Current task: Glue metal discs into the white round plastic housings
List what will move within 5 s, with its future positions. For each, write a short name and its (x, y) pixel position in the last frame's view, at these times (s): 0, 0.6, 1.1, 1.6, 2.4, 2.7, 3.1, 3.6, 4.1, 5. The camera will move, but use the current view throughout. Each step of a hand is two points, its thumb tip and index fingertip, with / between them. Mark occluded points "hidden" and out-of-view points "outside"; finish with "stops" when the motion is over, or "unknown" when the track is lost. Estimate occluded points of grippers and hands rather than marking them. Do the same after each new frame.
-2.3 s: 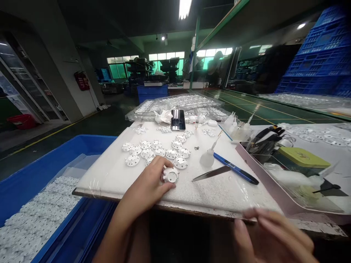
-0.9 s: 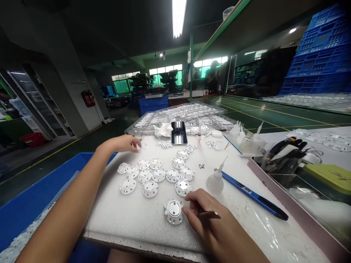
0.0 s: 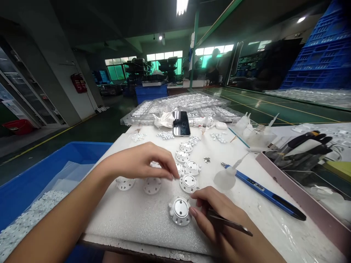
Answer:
white round plastic housing: (180, 210) (186, 213) (187, 218) (185, 215) (184, 210) (184, 210) (184, 210) (186, 208) (189, 211) (194, 199)
metal tweezers: (228, 223) (229, 229) (226, 238) (226, 244) (220, 246) (218, 241) (219, 241) (222, 244) (228, 238) (239, 227)
left hand: (171, 178)/(179, 182) (172, 219)/(179, 232) (173, 217)/(179, 232) (176, 214)/(185, 219) (180, 215)/(177, 210) (177, 213)/(182, 207) (173, 213)/(186, 207) (171, 211)/(181, 206) (182, 229)/(188, 206) (193, 205)/(201, 197)
right hand: (195, 208)/(191, 203) (188, 221)/(191, 189) (189, 218)/(184, 201) (189, 218)/(182, 204) (190, 218)/(184, 205) (190, 215)/(181, 193) (191, 214)/(181, 193) (191, 214)/(182, 194) (206, 219)/(194, 205) (207, 201)/(198, 197)

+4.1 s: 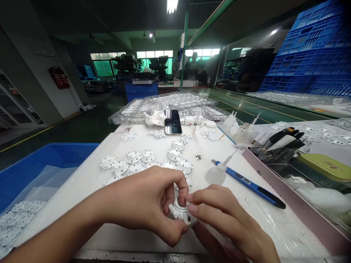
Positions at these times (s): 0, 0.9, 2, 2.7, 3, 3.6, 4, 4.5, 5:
white round plastic housing: (183, 211) (187, 198) (190, 200) (198, 199) (195, 199) (194, 203) (198, 201) (196, 203) (198, 206)
metal tweezers: (221, 234) (232, 222) (238, 230) (244, 234) (250, 233) (254, 234) (253, 233) (253, 237) (256, 238)
left hand: (176, 231)/(182, 205) (187, 204)/(194, 195) (199, 193)/(194, 190) (199, 198)/(198, 196) (191, 207)/(196, 201) (194, 217)/(196, 198) (197, 211)/(201, 195) (201, 215)/(199, 197) (201, 221)/(199, 204)
right hand: (200, 217)/(188, 205) (200, 198)/(192, 196) (201, 203)/(197, 203) (205, 204)/(201, 200) (206, 203)/(205, 201) (206, 201)/(205, 200) (213, 203)/(212, 192) (210, 203)/(208, 203) (213, 206)/(210, 202)

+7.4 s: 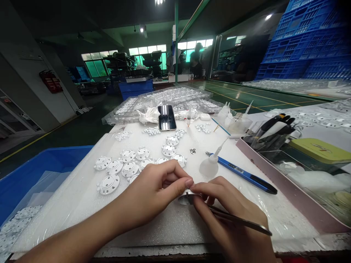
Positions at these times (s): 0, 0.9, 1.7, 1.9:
metal tweezers: (236, 220) (227, 230) hidden hidden
left hand: (194, 181)/(190, 189) (193, 188)/(188, 190) (204, 216)/(193, 188) (201, 210)/(193, 188)
right hand: (197, 195)/(191, 190) (193, 198)/(190, 203) unknown

